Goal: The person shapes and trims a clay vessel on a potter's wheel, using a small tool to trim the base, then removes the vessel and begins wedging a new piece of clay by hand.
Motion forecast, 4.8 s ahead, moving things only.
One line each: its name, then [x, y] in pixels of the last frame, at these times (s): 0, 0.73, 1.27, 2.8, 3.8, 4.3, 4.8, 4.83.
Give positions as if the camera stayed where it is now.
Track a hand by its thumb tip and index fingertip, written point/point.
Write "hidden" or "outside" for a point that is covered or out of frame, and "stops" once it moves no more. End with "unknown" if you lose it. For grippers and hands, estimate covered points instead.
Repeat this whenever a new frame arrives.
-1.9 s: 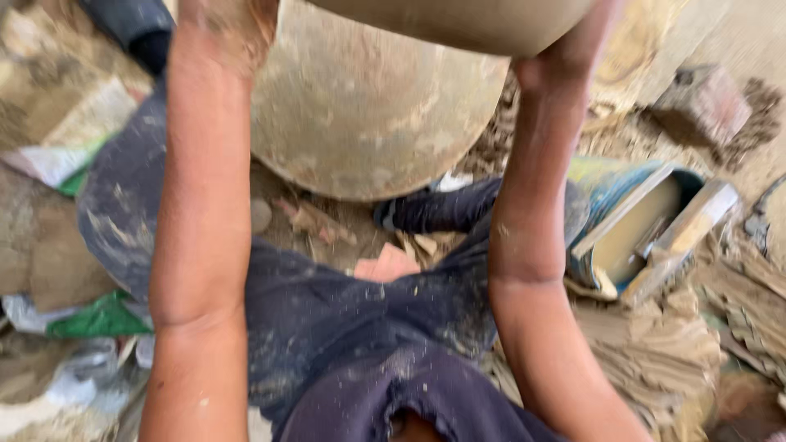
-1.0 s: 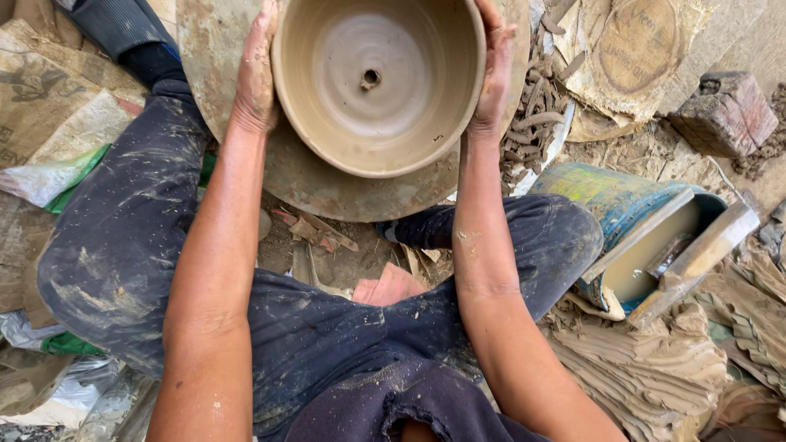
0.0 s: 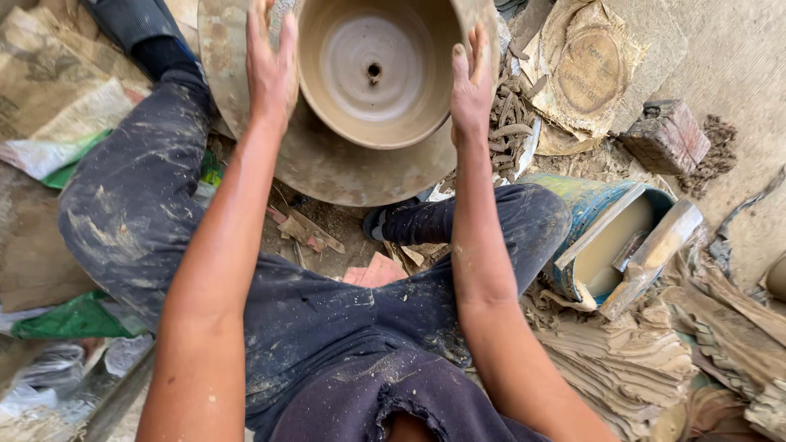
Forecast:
round clay pot: [378, 61] [392, 51] [383, 59] outside [383, 17] outside outside outside
potter's wheel disc: [350, 68] [355, 66] [355, 66] [362, 16] [361, 28] [333, 14] [326, 8] [324, 8]
left hand: [295, 23]/outside [314, 37]/[314, 8] [305, 42]/[300, 0] [324, 44]/[254, 11] [301, 70]/[274, 49] outside outside outside
right hand: [454, 49]/[481, 23] [451, 68]/[480, 9] [524, 43]/[501, 14] unknown

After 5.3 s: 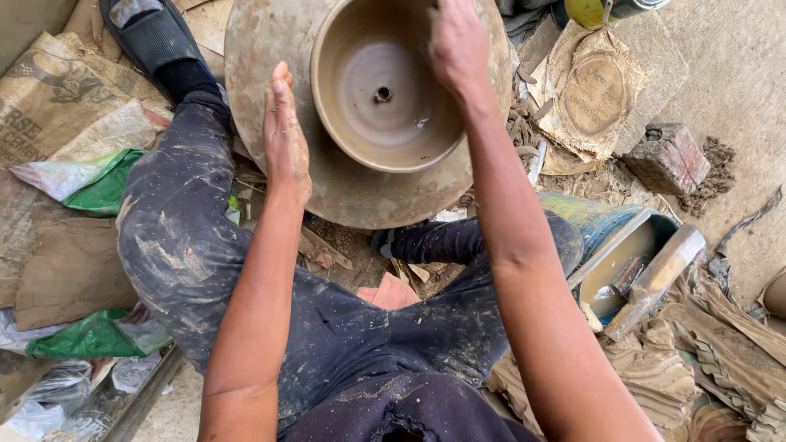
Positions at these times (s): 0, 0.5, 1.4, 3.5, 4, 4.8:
round clay pot: [393, 83] [405, 84] [397, 84] [458, 114] stops
potter's wheel disc: [368, 91] [374, 88] [365, 87] [574, 209] stops
lump of wet clay: hidden hidden hidden hidden [546, 366] [463, 308]
left hand: [276, 81]/[274, 61] [326, 120]/[310, 102] [301, 105]/[291, 83] [549, 47]/[538, 10] unknown
right hand: [441, 20]/[442, 5] [455, 122]/[488, 87] [464, 101]/[472, 78] unknown

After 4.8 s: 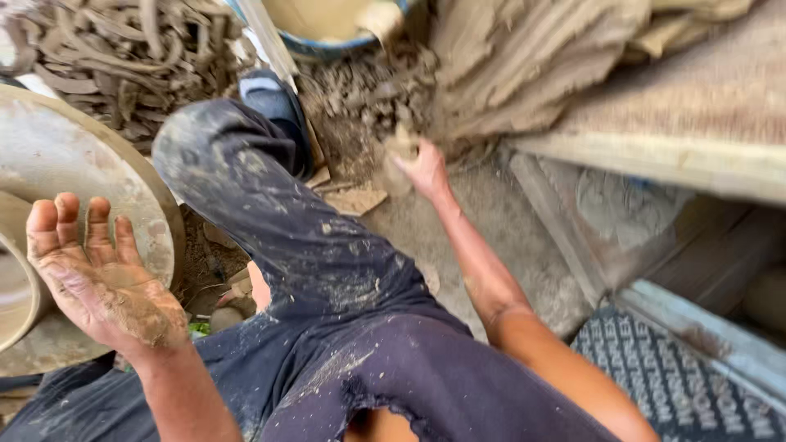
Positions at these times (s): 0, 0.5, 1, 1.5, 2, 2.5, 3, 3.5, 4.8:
lump of wet clay: [400, 157] [100, 299] [95, 306] [89, 307] [92, 335] [80, 396] [117, 426] outside outside
left hand: [68, 276]/[62, 222] [25, 309]/[85, 245] [51, 303]/[90, 257] [89, 294]/[97, 282] [24, 362]/[75, 297] outside outside outside outside
right hand: [394, 165]/[404, 148] [373, 124]/[354, 65] unknown

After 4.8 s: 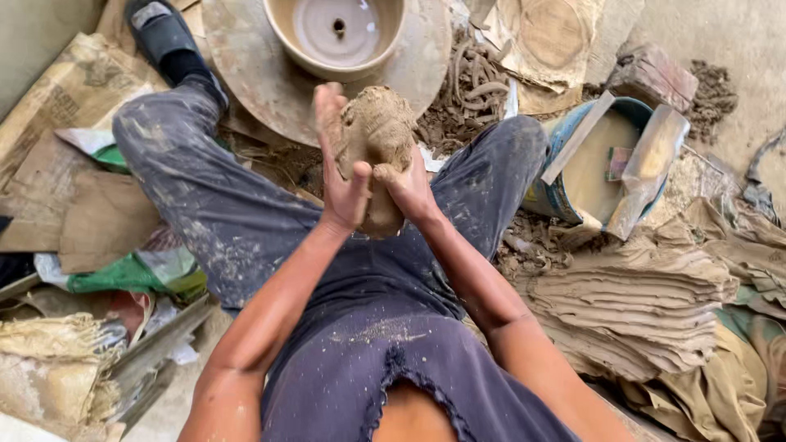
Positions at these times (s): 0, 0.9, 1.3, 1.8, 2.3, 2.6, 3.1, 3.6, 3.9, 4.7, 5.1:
lump of wet clay: [375, 147] [397, 157] [381, 149] [378, 178] [398, 122] [408, 113] [379, 127] [384, 103] [403, 102] [409, 104] [407, 115]
left hand: [357, 177]/[316, 98] [360, 176]/[353, 79] [362, 148]/[343, 72] [311, 159]/[382, 153] [336, 132]/[339, 50] [344, 116]/[371, 52] [314, 55]/outside [308, 35]/outside [345, 80]/[392, 33] [323, 78]/[340, 22] [361, 57]/outside
right hand: [378, 180]/[387, 132] [478, 124]/[451, 36] [429, 120]/[388, 77] [381, 221]/[352, 206] [436, 108]/[402, 97] [425, 115]/[424, 83] [414, 193]/[456, 47] [445, 171]/[438, 59] [376, 114]/[412, 56] [489, 138]/[458, 24] [404, 105]/[393, 72]

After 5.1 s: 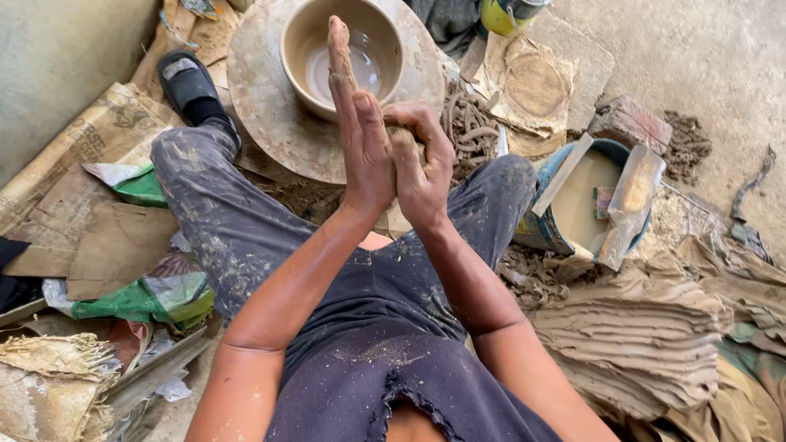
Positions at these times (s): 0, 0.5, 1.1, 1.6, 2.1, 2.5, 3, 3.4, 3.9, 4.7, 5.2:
lump of wet clay: [399, 150] [397, 200] [399, 117] [398, 101] [414, 81] [416, 74] [419, 97] [455, 85] [476, 125] [511, 62] [430, 67]
left hand: [360, 102]/[337, 38] [326, 144]/[398, 166] [399, 107]/[399, 63] [417, 105]/[386, 43] [460, 96]/outside [456, 42]/outside [457, 58]/outside [395, 109]/outside [397, 169]/[429, 160] [469, 184]/[459, 86] [494, 109]/outside
right hand: [396, 140]/[386, 117] [438, 195]/[427, 188] [411, 209]/[399, 139] [397, 207]/[393, 128] [380, 178]/[406, 115] [386, 174]/[417, 105] [408, 178]/[432, 76] [403, 131]/[432, 78] [513, 141]/[468, 61] [564, 20]/outside [544, 91]/[520, 21]

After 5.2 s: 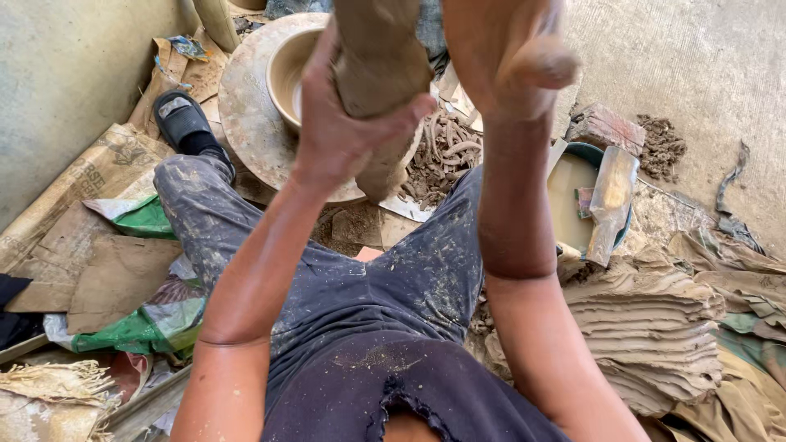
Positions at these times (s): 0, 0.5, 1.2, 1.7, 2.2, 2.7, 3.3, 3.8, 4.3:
lump of wet clay: [381, 80] [348, 76] [344, 130] [327, 127] [331, 123] [354, 99] [370, 78] [393, 83] [402, 41]
left hand: [439, 109]/[385, 5] [340, 43]/outside [316, 46]/[324, 16] [296, 22]/[306, 5] [311, 30]/[315, 4] [362, 62]/outside [417, 36]/outside outside [377, 60]/outside
right hand: [487, 92]/[458, 34] [368, 178]/[394, 109] [377, 232]/[342, 162] [364, 228]/[357, 167] [362, 228]/[359, 160] [380, 206]/[360, 100] [356, 171]/[374, 94] [380, 197]/[395, 67] [376, 76]/outside

